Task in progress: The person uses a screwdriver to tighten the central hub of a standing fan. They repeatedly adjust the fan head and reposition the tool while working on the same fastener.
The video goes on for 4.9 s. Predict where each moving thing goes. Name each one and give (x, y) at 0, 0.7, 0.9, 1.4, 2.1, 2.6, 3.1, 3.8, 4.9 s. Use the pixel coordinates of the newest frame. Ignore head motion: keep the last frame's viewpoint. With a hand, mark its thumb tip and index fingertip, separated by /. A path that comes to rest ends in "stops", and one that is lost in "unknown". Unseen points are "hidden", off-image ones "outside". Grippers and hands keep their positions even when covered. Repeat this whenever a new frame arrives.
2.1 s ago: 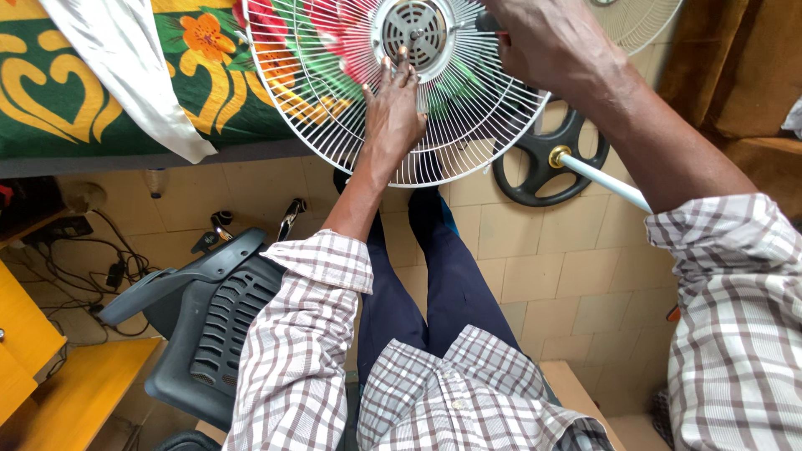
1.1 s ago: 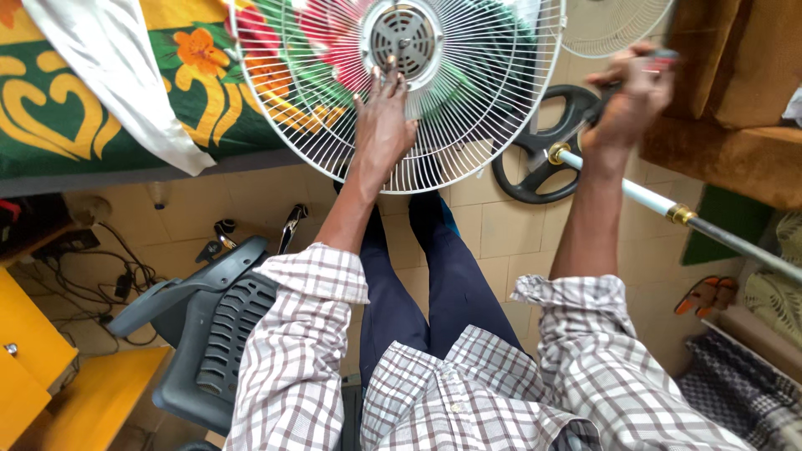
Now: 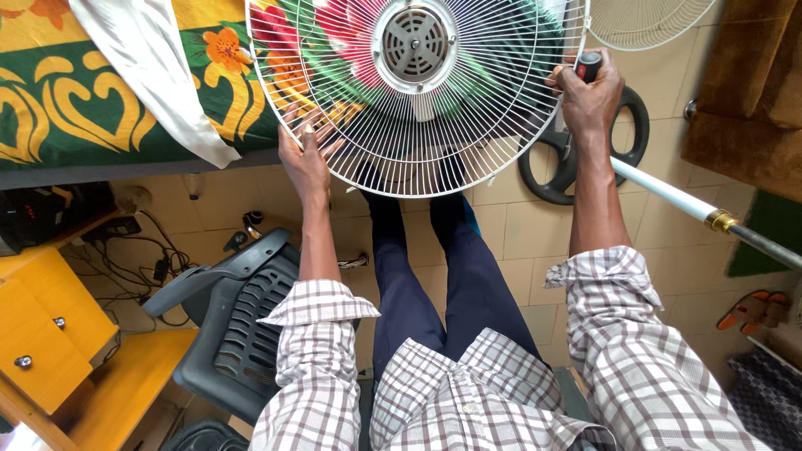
black and red screwdriver: (585, 70) (589, 53) (589, 63) (585, 20) (478, 72) (456, 78) (455, 81) (458, 104) (442, 78)
left hand: (309, 127)/(294, 107) (316, 136)/(300, 114) (313, 134)/(298, 113) (326, 149)/(305, 128) (335, 139)/(316, 120) (341, 133)/(327, 115) (341, 133)/(328, 116) (342, 134)/(330, 117) (364, 145)/(353, 123)
right hand: (563, 63)/(570, 59) (567, 47)/(573, 43) (567, 57)/(571, 52) (569, 24)/(574, 19) (465, 79)/(492, 51) (443, 86)/(463, 61) (445, 89)/(464, 62) (444, 118)/(441, 96) (454, 94)/(440, 61)

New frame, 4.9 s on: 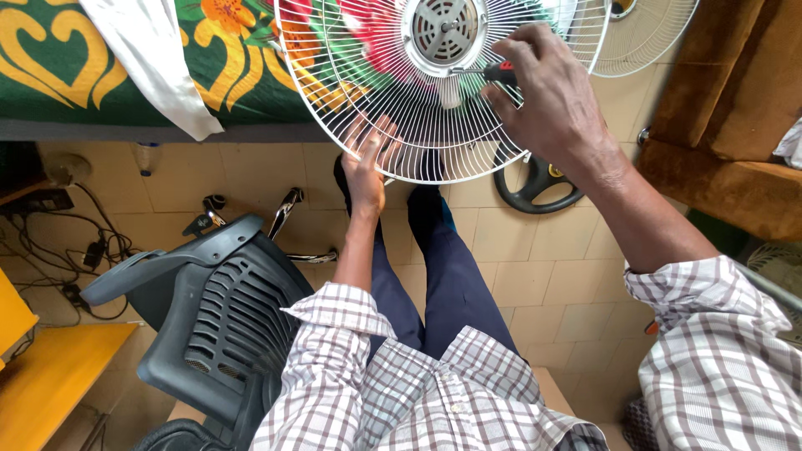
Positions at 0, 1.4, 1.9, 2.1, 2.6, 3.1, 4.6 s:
black and red screwdriver: (493, 73) (451, 41) (450, 32) (448, 29) (434, 26) (421, 27) hidden
left hand: (378, 136)/(365, 112) (414, 168)/(392, 132) (415, 167)/(393, 132) (414, 167)/(392, 131) (412, 165)/(391, 129) (410, 165)/(390, 130) (405, 171)/(387, 133)
right hand: (500, 91)/(496, 56) (467, 54)/(455, 40) (466, 48)/(456, 34) (457, 51)/(455, 30) (438, 44)/(442, 10) (461, 37)/(423, 17) outside

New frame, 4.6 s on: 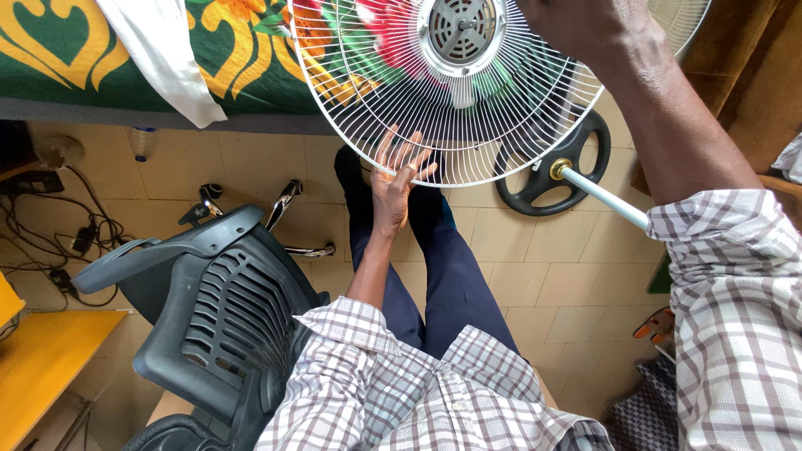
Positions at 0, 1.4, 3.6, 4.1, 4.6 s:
left hand: (410, 168)/(394, 129) (409, 166)/(392, 127) (400, 161)/(386, 121) (399, 161)/(386, 119) (381, 153)/(370, 108)

